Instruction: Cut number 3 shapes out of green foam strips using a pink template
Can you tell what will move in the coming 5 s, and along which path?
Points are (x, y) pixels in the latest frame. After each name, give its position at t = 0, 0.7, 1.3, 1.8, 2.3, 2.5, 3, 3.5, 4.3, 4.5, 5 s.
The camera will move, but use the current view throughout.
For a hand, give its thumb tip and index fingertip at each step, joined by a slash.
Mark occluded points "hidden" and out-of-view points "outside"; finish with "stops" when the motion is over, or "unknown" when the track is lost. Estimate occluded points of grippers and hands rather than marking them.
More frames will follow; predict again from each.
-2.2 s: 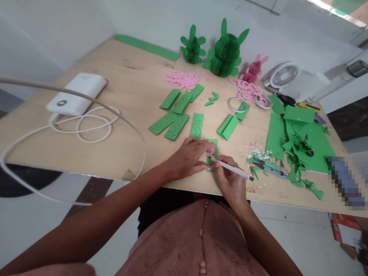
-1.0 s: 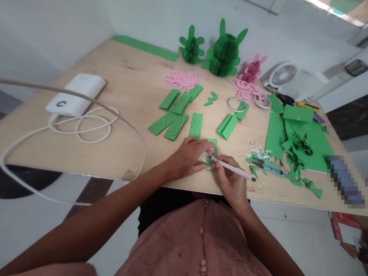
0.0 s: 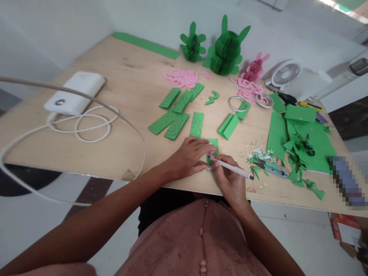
right hand: (216, 163)/(213, 160) (219, 162)/(216, 159) (220, 163)/(218, 161) (218, 163)/(215, 161) (218, 164)/(215, 161) (218, 164)/(215, 161) (219, 164)/(216, 162) (220, 164)/(217, 162) (221, 165)/(218, 164) stops

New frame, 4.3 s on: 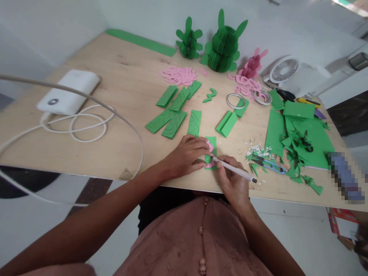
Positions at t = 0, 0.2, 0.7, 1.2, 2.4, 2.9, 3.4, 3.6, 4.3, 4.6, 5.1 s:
white pen: (234, 169) (234, 170) (235, 171) (236, 172) (236, 175) (236, 176) (236, 176) (235, 177) (232, 178) stops
right hand: (219, 163)/(216, 162) (219, 163)/(216, 162) (220, 164)/(217, 163) (220, 165)/(218, 163) (220, 167)/(217, 165) (221, 168)/(217, 167) (220, 169)/(217, 167) (220, 169)/(216, 168) (217, 170)/(213, 169) stops

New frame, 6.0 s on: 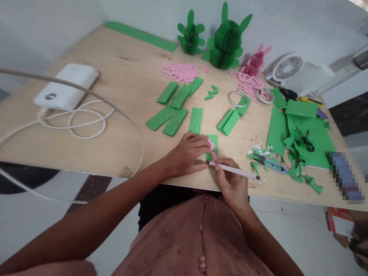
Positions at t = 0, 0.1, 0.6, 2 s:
white pen: (234, 170) (234, 170) (236, 170) (246, 176)
right hand: (216, 166)/(213, 164) (217, 166)/(214, 164) (219, 166)/(216, 165) (228, 166)/(224, 159)

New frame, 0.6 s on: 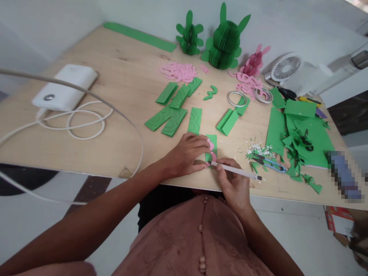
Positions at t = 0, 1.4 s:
white pen: (236, 170) (245, 176)
right hand: (218, 166)/(215, 165) (227, 166)/(223, 159)

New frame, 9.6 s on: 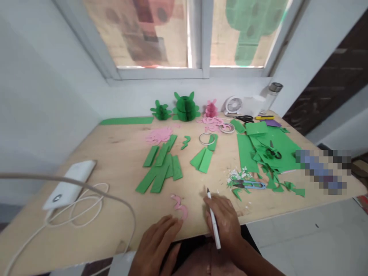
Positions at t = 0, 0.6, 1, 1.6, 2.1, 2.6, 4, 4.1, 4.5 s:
white pen: (213, 219) (213, 220) (219, 217) (219, 220) (223, 217) (226, 184) (228, 186) (227, 188) (223, 197)
green foam strip: (198, 159) (198, 159) (198, 159) (202, 152) (200, 156) (203, 173) (207, 186) (205, 187) (202, 194)
left hand: (175, 245)/(181, 225) (185, 214)/(191, 200) (190, 191)/(194, 184) (204, 166)/(200, 151) (197, 165)/(198, 157) (206, 176)/(206, 181) (206, 186)/(209, 180) (206, 188)/(208, 180) (204, 194)/(205, 183)
right hand: (210, 211)/(203, 201) (211, 210)/(202, 202) (215, 209)/(209, 199) (214, 210)/(209, 200) (217, 208)/(212, 198) (209, 175)/(211, 166) (207, 182)/(210, 172) (206, 183)/(210, 174) (202, 190)/(207, 178)

